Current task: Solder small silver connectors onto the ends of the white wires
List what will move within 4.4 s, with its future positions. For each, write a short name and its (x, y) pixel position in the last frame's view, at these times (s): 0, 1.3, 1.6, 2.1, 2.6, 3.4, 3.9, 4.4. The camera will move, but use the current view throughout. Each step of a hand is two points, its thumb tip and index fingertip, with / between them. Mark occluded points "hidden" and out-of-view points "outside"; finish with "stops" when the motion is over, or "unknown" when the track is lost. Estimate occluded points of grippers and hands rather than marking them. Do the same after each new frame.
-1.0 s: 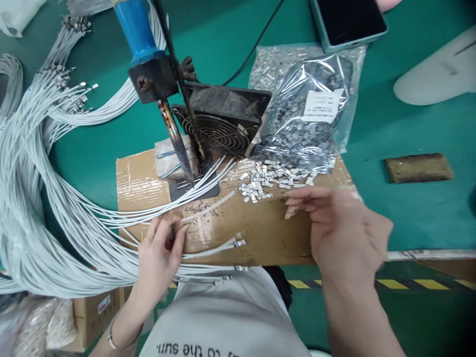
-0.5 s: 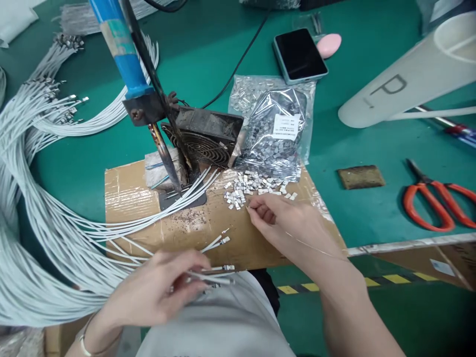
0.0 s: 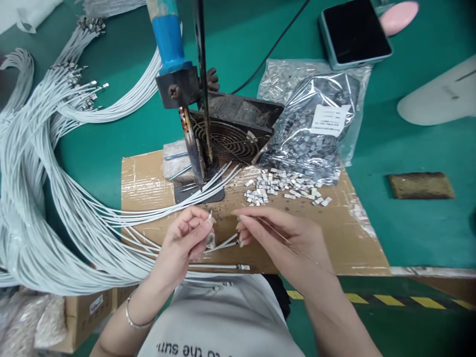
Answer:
white wire: (207, 219) (216, 235) (219, 238) (215, 231) (216, 232) (220, 230) (222, 229) (217, 225)
thin solder wire: (294, 246) (275, 246) (276, 246) (278, 247) (276, 248) (278, 246) (275, 242) (266, 269)
left hand: (218, 217)/(207, 222) (219, 231)/(213, 249) (221, 231)/(217, 250) (215, 234)/(218, 236) (214, 237)/(219, 238) (212, 231)/(222, 234) (214, 232)/(224, 234) (219, 223)/(218, 231)
right hand: (242, 218)/(234, 217) (221, 230)/(216, 235) (223, 236)/(221, 239) (223, 234)/(226, 233) (223, 231)/(227, 235) (222, 234)/(230, 237) (224, 231)/(232, 239) (230, 229)/(220, 233)

